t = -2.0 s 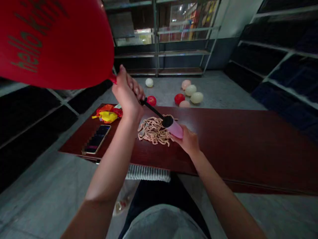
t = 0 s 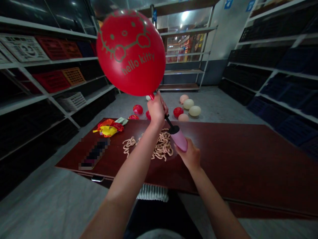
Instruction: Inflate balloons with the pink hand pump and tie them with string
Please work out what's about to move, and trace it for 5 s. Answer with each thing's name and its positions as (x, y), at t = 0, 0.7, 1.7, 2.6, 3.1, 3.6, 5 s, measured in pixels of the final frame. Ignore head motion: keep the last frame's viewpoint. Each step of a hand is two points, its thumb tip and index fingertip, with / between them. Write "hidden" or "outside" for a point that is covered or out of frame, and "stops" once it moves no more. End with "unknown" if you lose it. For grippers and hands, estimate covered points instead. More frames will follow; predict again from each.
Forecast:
red Hello Kitty balloon: (131, 53) (112, 109) (97, 58) (103, 125) (55, 136) (111, 103) (77, 108)
pink hand pump: (177, 136) (165, 141) (174, 138) (163, 142) (162, 138) (171, 133) (166, 139)
left hand: (159, 91)/(160, 104) (141, 116)/(141, 123) (148, 85)/(152, 102) (137, 120)/(136, 127) (94, 112)/(108, 122) (142, 106)/(145, 114) (116, 108)/(119, 118)
right hand: (176, 144)/(182, 139) (168, 149)/(173, 141) (172, 145)/(179, 138) (172, 148)/(172, 142) (172, 142)/(171, 136) (176, 141)/(178, 133) (170, 145)/(172, 136)

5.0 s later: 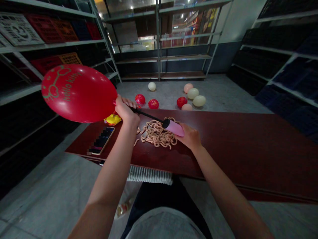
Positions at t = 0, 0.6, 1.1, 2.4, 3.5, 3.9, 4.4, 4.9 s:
red Hello Kitty balloon: (79, 93) (128, 90) (96, 116) (125, 59) (70, 73) (140, 73) (117, 105) (56, 106)
pink hand pump: (172, 127) (176, 125) (167, 129) (177, 122) (171, 125) (177, 121) (168, 125) (163, 129)
left hand: (120, 94)/(124, 105) (156, 102)/(158, 112) (129, 111)/(129, 118) (159, 95)/(161, 107) (125, 86)/(129, 99) (162, 95)/(164, 105) (144, 104)/(144, 112) (109, 101)/(110, 111)
right hand: (175, 134)/(178, 125) (177, 132)/(179, 123) (172, 134)/(174, 125) (176, 128)/(181, 121) (174, 131)/(174, 123) (177, 128)/(179, 120) (173, 131)/(171, 123) (170, 134)/(171, 126)

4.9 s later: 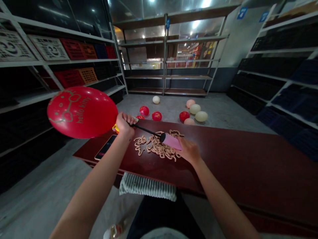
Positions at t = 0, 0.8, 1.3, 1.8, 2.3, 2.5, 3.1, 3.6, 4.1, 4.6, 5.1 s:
red Hello Kitty balloon: (82, 112) (152, 93) (125, 110) (79, 122) (119, 105) (144, 102) (119, 126) (85, 128) (130, 111) (146, 110) (115, 118)
pink hand pump: (170, 141) (191, 135) (178, 139) (173, 143) (182, 138) (186, 136) (179, 141) (174, 143) (185, 139) (192, 139) (178, 141)
left hand: (124, 111)/(124, 120) (175, 111)/(178, 122) (154, 118)/(154, 125) (124, 117)/(126, 127) (155, 109)/(159, 121) (172, 112)/(175, 123) (154, 121)/(158, 132) (127, 121)/(127, 129) (160, 114)/(163, 124) (174, 115)/(178, 125) (145, 120)/(146, 126)
right hand: (175, 146)/(176, 138) (191, 138)/(195, 133) (180, 142)/(183, 137) (177, 147)/(178, 139) (180, 144)/(184, 137) (183, 141)/(188, 137) (179, 146)/(183, 139) (179, 147)/(180, 142) (187, 144)/(188, 140) (192, 141)/(195, 138) (180, 145)/(183, 139)

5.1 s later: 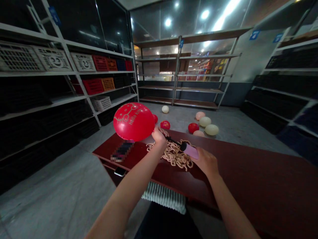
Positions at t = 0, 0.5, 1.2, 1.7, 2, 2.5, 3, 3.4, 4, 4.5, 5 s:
red Hello Kitty balloon: (134, 122) (123, 101) (163, 111) (130, 113) (121, 112) (150, 84) (162, 112) (136, 112) (131, 89) (179, 99) (138, 116)
pink hand pump: (190, 150) (191, 149) (198, 147) (189, 150) (188, 149) (200, 148) (197, 147) (192, 148) (194, 149) (202, 147) (192, 148)
left hand: (160, 126)/(160, 132) (152, 115)/(155, 125) (183, 124)/(185, 133) (158, 123)/(159, 131) (148, 116)/(150, 125) (184, 113)/(186, 125) (183, 124)/(184, 132) (162, 123)/(163, 130) (160, 108)/(163, 120) (197, 118)/(197, 131) (170, 123)/(171, 131)
right hand: (191, 154)/(194, 149) (190, 154)/(195, 149) (197, 152)/(202, 149) (189, 154)/(194, 149) (189, 154)/(193, 148) (196, 153)/(202, 150) (197, 152)/(201, 150) (192, 153)/(196, 149) (191, 155)/(195, 148) (195, 152)/(201, 149) (192, 154)/(196, 148)

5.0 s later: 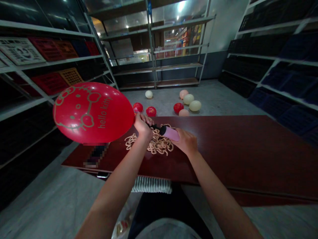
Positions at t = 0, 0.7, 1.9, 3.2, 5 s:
red Hello Kitty balloon: (94, 113) (67, 108) (81, 111) (106, 119) (158, 103)
pink hand pump: (169, 133) (171, 133) (167, 135) (169, 137) (122, 136)
left hand: (140, 111)/(143, 121) (117, 103)/(122, 115) (124, 112)/(125, 120) (142, 117)/(147, 128) unknown
right hand: (172, 138)/(175, 130) (172, 137)/(175, 131) (170, 139)/(171, 133) (164, 141)/(156, 135) (162, 132)/(153, 124)

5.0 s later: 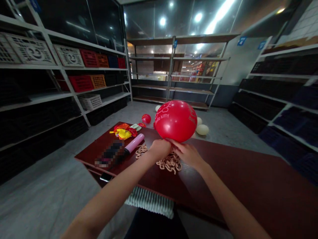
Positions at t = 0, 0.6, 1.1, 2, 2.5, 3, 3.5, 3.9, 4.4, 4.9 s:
red Hello Kitty balloon: (176, 121) (182, 119) (209, 121) (198, 127) (186, 125) (185, 125) (180, 125) (181, 125) (184, 125) (184, 124)
short piece of beige string: hidden hidden hidden (174, 135) (176, 133) (182, 135) (181, 134) (186, 138) (176, 141) (176, 137)
right hand: (175, 149)/(168, 139) (178, 139)/(175, 139) (194, 134)/(192, 133) (185, 139)/(182, 139) (179, 141)/(177, 141) (179, 142)/(178, 141) (186, 138)/(176, 142) (187, 138)/(183, 141) (174, 149)/(172, 148) (181, 140)/(181, 148)

